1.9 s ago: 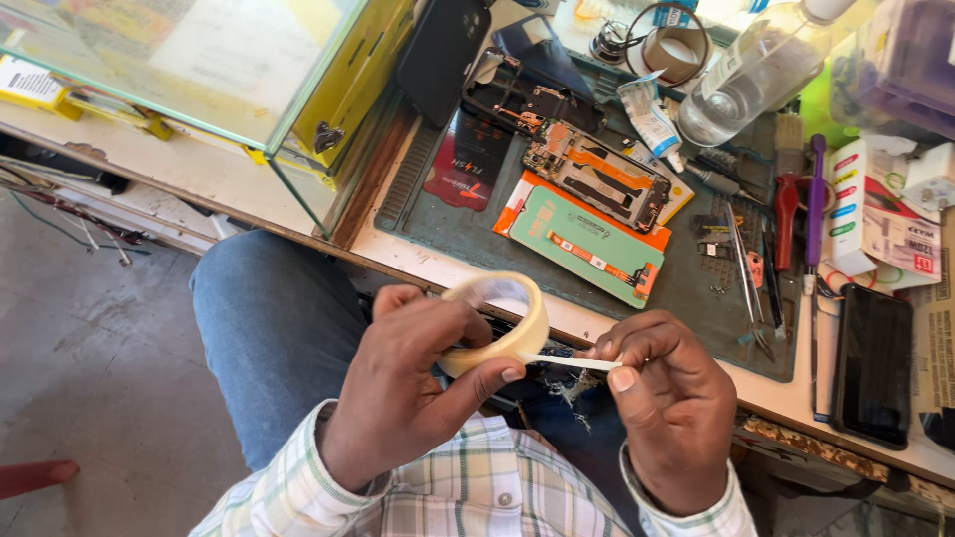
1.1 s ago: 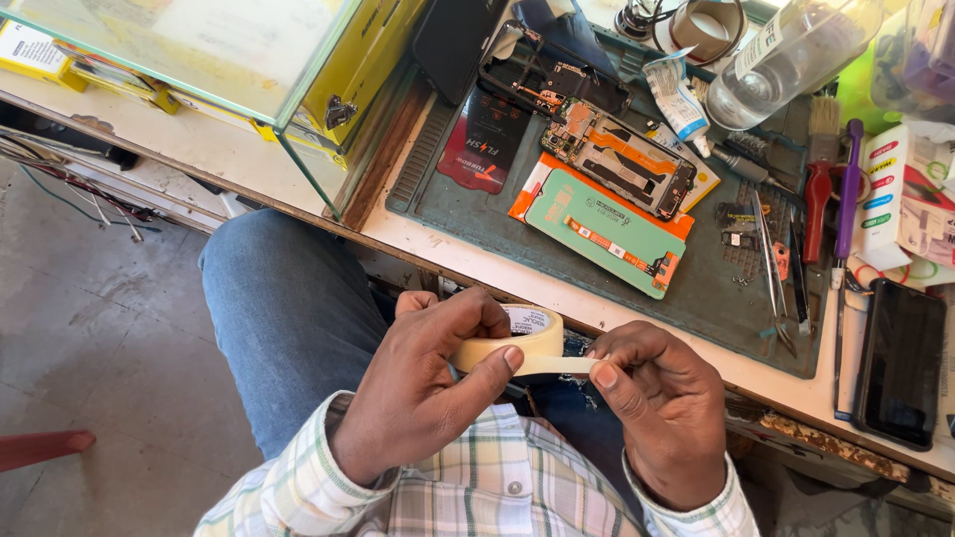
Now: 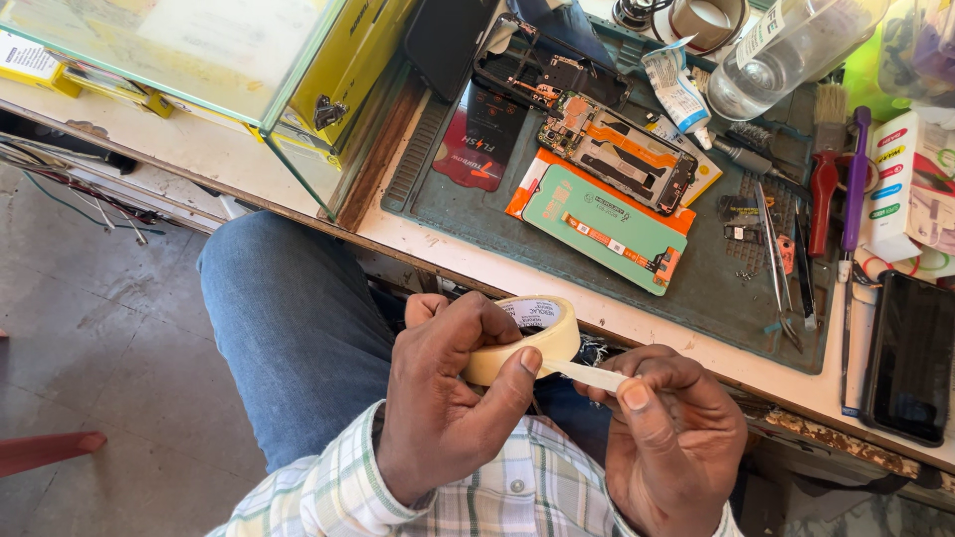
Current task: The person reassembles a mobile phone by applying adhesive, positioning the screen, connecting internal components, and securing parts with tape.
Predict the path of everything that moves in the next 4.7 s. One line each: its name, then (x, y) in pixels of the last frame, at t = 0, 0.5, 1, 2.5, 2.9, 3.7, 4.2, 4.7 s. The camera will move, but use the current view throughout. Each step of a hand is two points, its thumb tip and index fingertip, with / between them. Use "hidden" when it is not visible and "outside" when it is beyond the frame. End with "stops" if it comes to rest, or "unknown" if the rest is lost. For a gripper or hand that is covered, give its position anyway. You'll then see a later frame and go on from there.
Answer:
roll of cream masking tape: (524, 337) (530, 344) (537, 348) (545, 429) (550, 444) (569, 476) (545, 444) (528, 434)
short strip of masking tape: (586, 376) (594, 383) (603, 389) (545, 362) (541, 376) (549, 399) (515, 366) (555, 344)
left hand: (532, 363)/(510, 352) (536, 370)/(516, 353) (531, 370)/(512, 353) (564, 371)/(556, 369) (572, 397)/(562, 385) (588, 422)/(578, 415) (560, 383)/(553, 378) (531, 357)/(565, 337)
right hand: (635, 390)/(634, 375) (646, 398)/(644, 389) (676, 408)/(668, 397) (620, 377)/(622, 349) (587, 401)/(599, 386) (594, 424)/(610, 416) (613, 438)/(630, 425) (692, 384)/(685, 378)

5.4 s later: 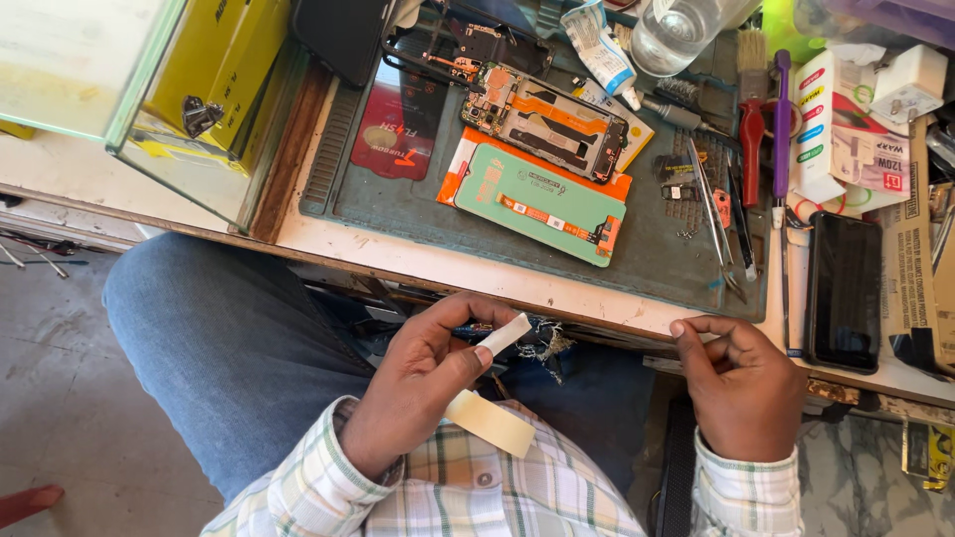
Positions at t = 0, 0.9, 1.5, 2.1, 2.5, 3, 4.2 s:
roll of cream masking tape: (489, 424) (488, 422) (515, 392) (603, 251) (681, 127) outside outside
short strip of masking tape: (504, 336) (502, 334) (520, 307) (459, 247) (468, 237) (485, 226) (551, 313)
left hand: (486, 357)/(511, 324) (484, 359)/(508, 323) (495, 311)/(529, 292) (445, 304)/(461, 224) (442, 324)/(459, 217) (446, 328)/(466, 204) (497, 346)/(525, 276)
right hand: (680, 328)/(695, 325) (711, 331)/(736, 344) (624, 392)/(618, 358) (855, 80)/(881, 56) outside outside (564, 323)/(573, 319)

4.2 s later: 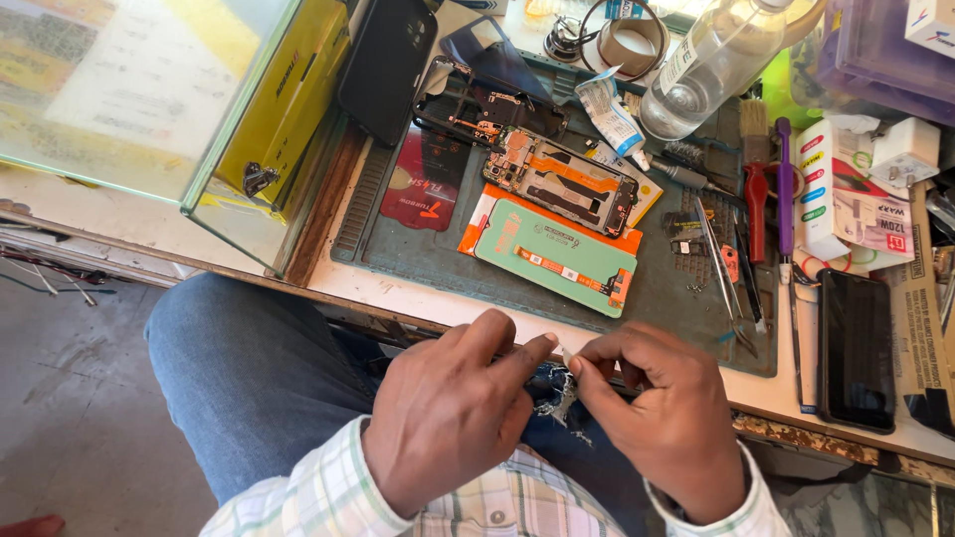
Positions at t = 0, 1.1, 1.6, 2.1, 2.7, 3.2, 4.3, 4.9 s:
short strip of masking tape: (567, 358) (657, 315) (656, 314) (672, 319) (528, 377) (528, 379) stops
green-backed phone screen: (555, 258) (585, 258) (583, 262) (581, 253) (430, 389) (433, 389) (439, 392) (442, 397)
left hand: (518, 389)/(545, 324) (563, 300)/(596, 233) (563, 301)/(591, 230) (567, 312)/(589, 209) (450, 438)/(437, 337) (454, 442)/(446, 339) (460, 444)/(453, 342) (463, 448)/(458, 344)
right hand: (580, 367)/(588, 363) (666, 325)/(664, 327) (665, 326)/(664, 326) (690, 329)/(676, 326) (543, 379)/(534, 386) (539, 385)/(532, 386) (538, 391)/(536, 391) (539, 394)/(536, 395)

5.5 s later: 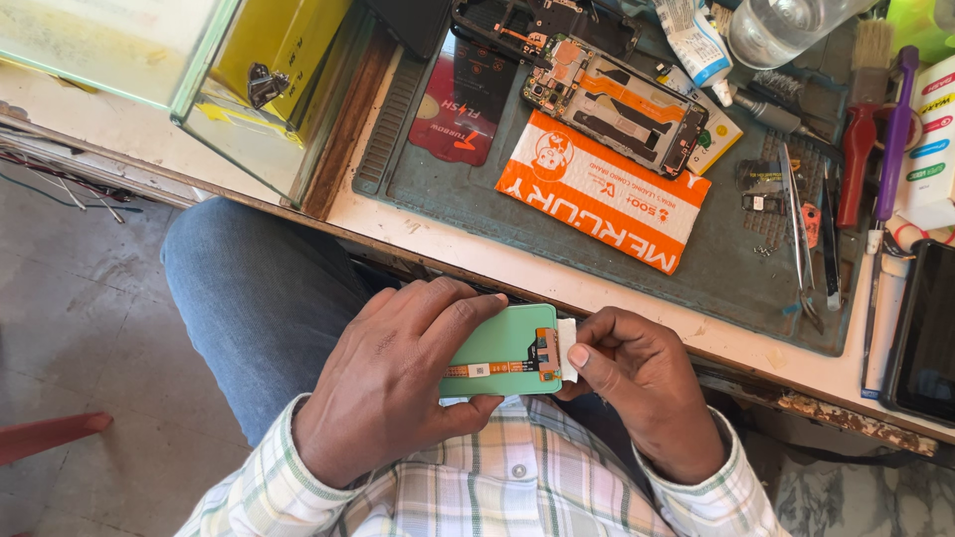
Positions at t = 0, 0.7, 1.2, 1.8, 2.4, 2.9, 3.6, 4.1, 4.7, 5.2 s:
short strip of masking tape: (567, 349) (569, 357) (571, 360) (571, 363) (578, 373) (564, 383) (562, 380) (566, 384) (560, 372) (558, 368)
green-backed phone screen: (472, 354) (471, 358) (472, 362) (471, 365) (474, 374) (479, 379) (482, 377) (484, 378) (479, 372) (477, 372)
left hand: (490, 407)/(497, 296) (487, 412)/(497, 303) (487, 420)/(500, 312) (484, 422)/(499, 314) (484, 430)/(501, 321) (482, 435)/(504, 325) (483, 434)/(508, 326) (483, 434)/(509, 324) (484, 431)/(503, 321) (485, 431)/(500, 321)
right hand: (580, 351)/(571, 352) (596, 365)/(569, 356) (580, 357)/(573, 352) (583, 358)/(574, 356) (594, 365)/(574, 352) (579, 377)/(568, 372) (574, 368)/(566, 373) (576, 356)/(565, 370) (567, 371)/(560, 363) (566, 383)/(557, 359)

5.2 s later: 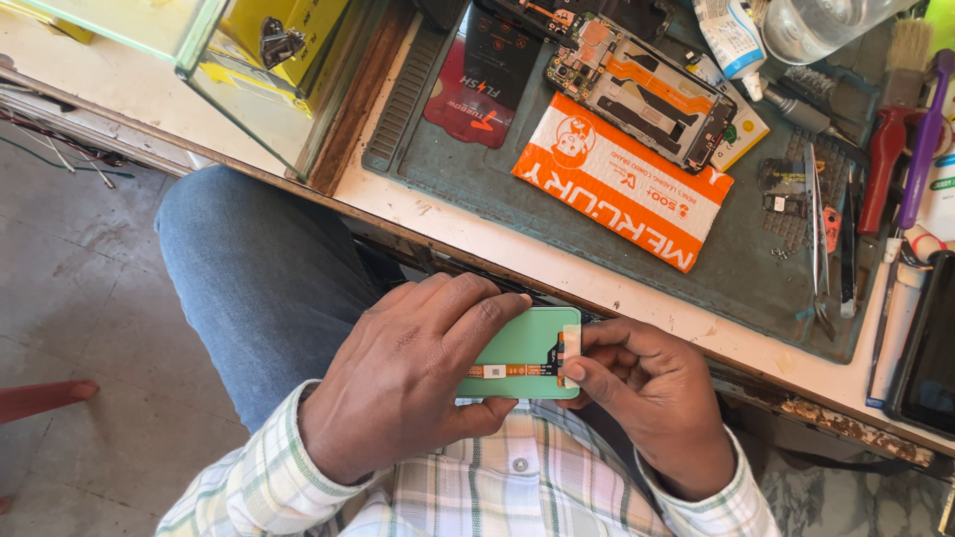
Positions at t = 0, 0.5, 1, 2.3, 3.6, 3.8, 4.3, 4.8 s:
short strip of masking tape: (571, 354) (569, 349) (577, 360) (593, 361) (588, 335) (584, 323) hidden hidden
green-backed phone screen: (491, 354) (489, 351) (499, 358) (510, 361) (529, 355) (536, 349) (559, 358) (557, 364)
left hand: (499, 413)/(521, 302) (498, 409)/(515, 300) (497, 417)/(532, 306) (523, 419)/(535, 302) (544, 378)/(544, 320) (541, 367)/(540, 342) (542, 380)/(555, 346) (528, 383)/(555, 345)
right hand: (579, 369)/(569, 345) (573, 381)/(565, 341) (578, 366)/(577, 351) (608, 362)/(583, 355) (594, 366)/(592, 328) (610, 351)/(645, 320) (611, 352)/(641, 339) (610, 353)/(640, 338)

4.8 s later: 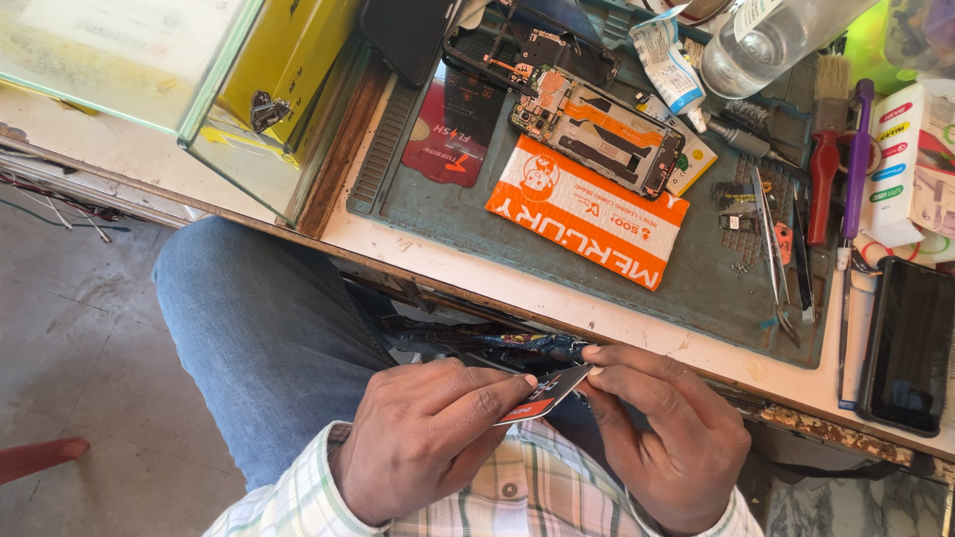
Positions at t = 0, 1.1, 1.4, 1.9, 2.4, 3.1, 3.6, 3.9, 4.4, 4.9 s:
green-backed phone screen: (530, 398) (531, 392) (535, 395) (534, 395) (508, 387) (541, 399) (649, 438) (691, 435) (823, 288) (784, 294)
left hand: (504, 419)/(525, 381) (505, 422)/(524, 381) (508, 423)/(527, 385) (513, 418)/(530, 382) (513, 403)/(516, 381) (525, 432)/(525, 396) (594, 401)/(585, 378) (715, 394)/(719, 342) (599, 188)/(672, 87) (588, 176)/(663, 95)
right hand: (580, 385)/(605, 370) (550, 397)/(574, 390) (559, 395)/(585, 384) (552, 398)/(577, 385) (585, 374)/(600, 361) (638, 389)/(639, 365) (795, 445)/(648, 418) (748, 484)/(638, 367) (795, 351)/(792, 252) (774, 347)/(760, 260)

